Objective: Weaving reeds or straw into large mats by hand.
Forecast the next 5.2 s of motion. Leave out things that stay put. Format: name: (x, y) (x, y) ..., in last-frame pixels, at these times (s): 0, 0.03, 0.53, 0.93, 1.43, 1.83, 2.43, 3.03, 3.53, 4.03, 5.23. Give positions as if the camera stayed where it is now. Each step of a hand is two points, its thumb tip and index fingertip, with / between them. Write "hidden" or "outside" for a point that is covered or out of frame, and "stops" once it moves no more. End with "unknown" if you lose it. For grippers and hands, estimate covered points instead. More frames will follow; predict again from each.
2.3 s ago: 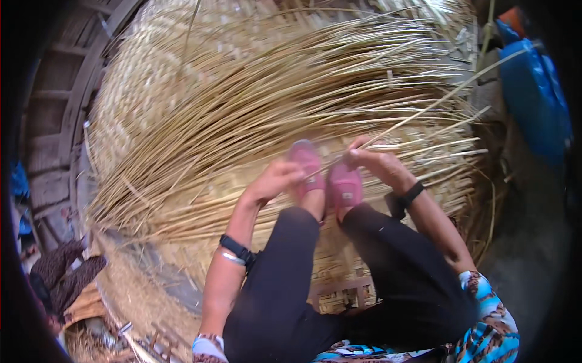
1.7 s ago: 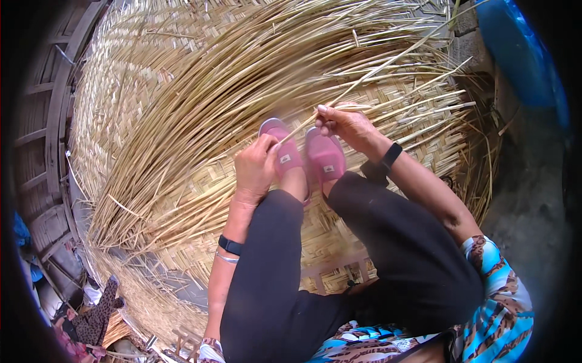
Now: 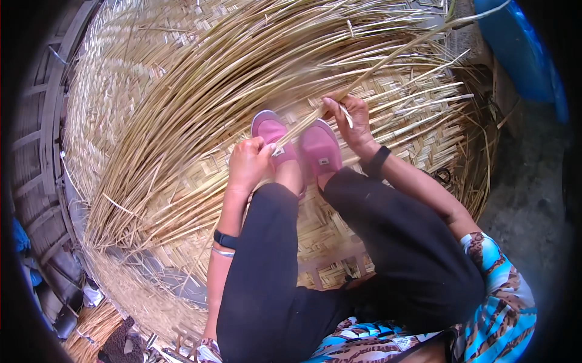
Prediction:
long pale reed strip: (364, 77) (366, 76) (354, 98) (353, 97) (312, 97) (305, 98) (312, 88) (321, 84) (329, 105) (326, 108) (332, 106)
left hand: (271, 145)/(260, 152) (274, 144)/(263, 152) (269, 155)/(260, 167) (259, 143)/(256, 140) (245, 135)/(240, 133) (226, 145)/(221, 144) (224, 142)/(217, 149) (232, 137)/(227, 144) (235, 156)/(228, 153) (228, 159)/(221, 163) (216, 174)/(206, 160)
right hand: (323, 102)/(318, 104) (328, 101)/(323, 102) (340, 103)/(337, 104) (366, 86)/(358, 82) (314, 97)/(314, 94) (306, 103)/(307, 97) (308, 87)/(312, 88) (318, 87)/(322, 87) (321, 111)/(325, 108) (325, 109)/(333, 105) (325, 110)/(326, 108)

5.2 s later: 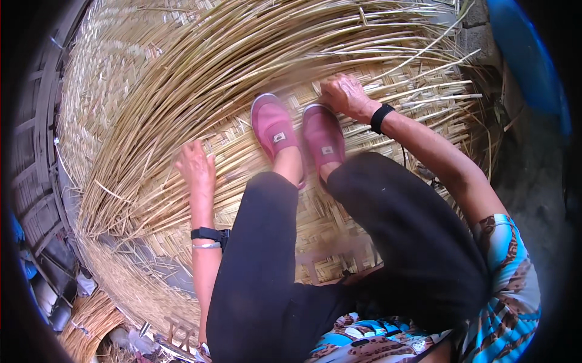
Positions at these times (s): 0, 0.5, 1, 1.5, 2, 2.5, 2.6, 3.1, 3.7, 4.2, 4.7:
long pale reed strip: (335, 93) (366, 82) hidden hidden hidden hidden hidden hidden hidden hidden hidden
left hand: (210, 161)/(200, 146) (267, 156)/(261, 139) (244, 213)/(227, 193) (287, 342)/(254, 344) (288, 336)/(256, 341) (271, 346)/(240, 348) (271, 347)/(242, 351) (259, 350)/(225, 353) outside (339, 327)/(357, 317) (332, 300)/(332, 290)
right hand: (328, 97)/(329, 96) (387, 149)/(388, 137) (413, 199)/(413, 196) (413, 200)/(411, 193) (403, 197)/(404, 191) (391, 197)/(393, 189) (396, 197)/(395, 193) (404, 209)/(405, 203) (401, 209)/(401, 206) (440, 189)/(442, 185) (419, 169)/(423, 160)

